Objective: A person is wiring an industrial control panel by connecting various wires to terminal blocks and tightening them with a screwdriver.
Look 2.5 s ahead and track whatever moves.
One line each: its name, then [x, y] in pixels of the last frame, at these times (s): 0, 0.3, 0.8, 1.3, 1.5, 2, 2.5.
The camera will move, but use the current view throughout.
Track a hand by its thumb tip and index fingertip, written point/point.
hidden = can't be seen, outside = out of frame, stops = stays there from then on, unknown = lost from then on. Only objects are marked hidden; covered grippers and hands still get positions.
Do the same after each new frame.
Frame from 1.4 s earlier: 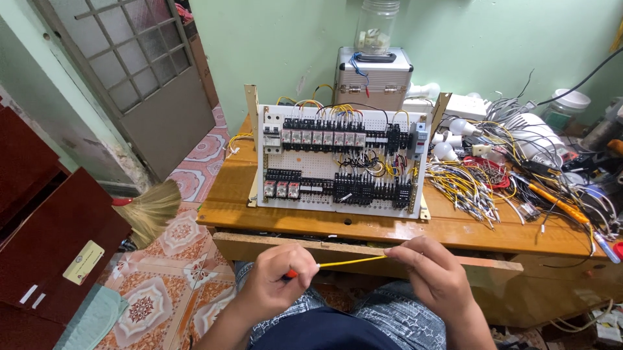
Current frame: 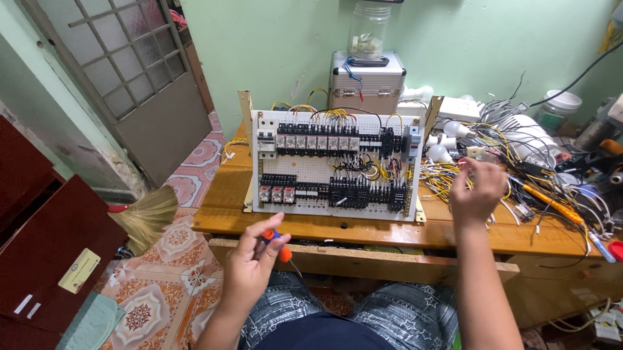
orange and blue screwdriver: [281, 250] [298, 278] [316, 288] [298, 203] [311, 205] [319, 203] [340, 198]
black wire with white ferrule: [346, 196] [346, 196] [343, 176] [349, 158] [347, 162] [346, 185] [349, 182]
left hand: [283, 245]/[280, 224] [299, 249]/[299, 229] [319, 294]/[329, 249] [310, 205]/[293, 191] [320, 203]/[311, 202] [329, 203]/[323, 202] [346, 214]/[350, 211]
right hand: [464, 168]/[464, 162] [359, 197]/[359, 171] [343, 182]/[337, 162] [341, 162]/[342, 152] [340, 166]/[344, 160] [334, 174]/[337, 159] [336, 174]/[336, 170]

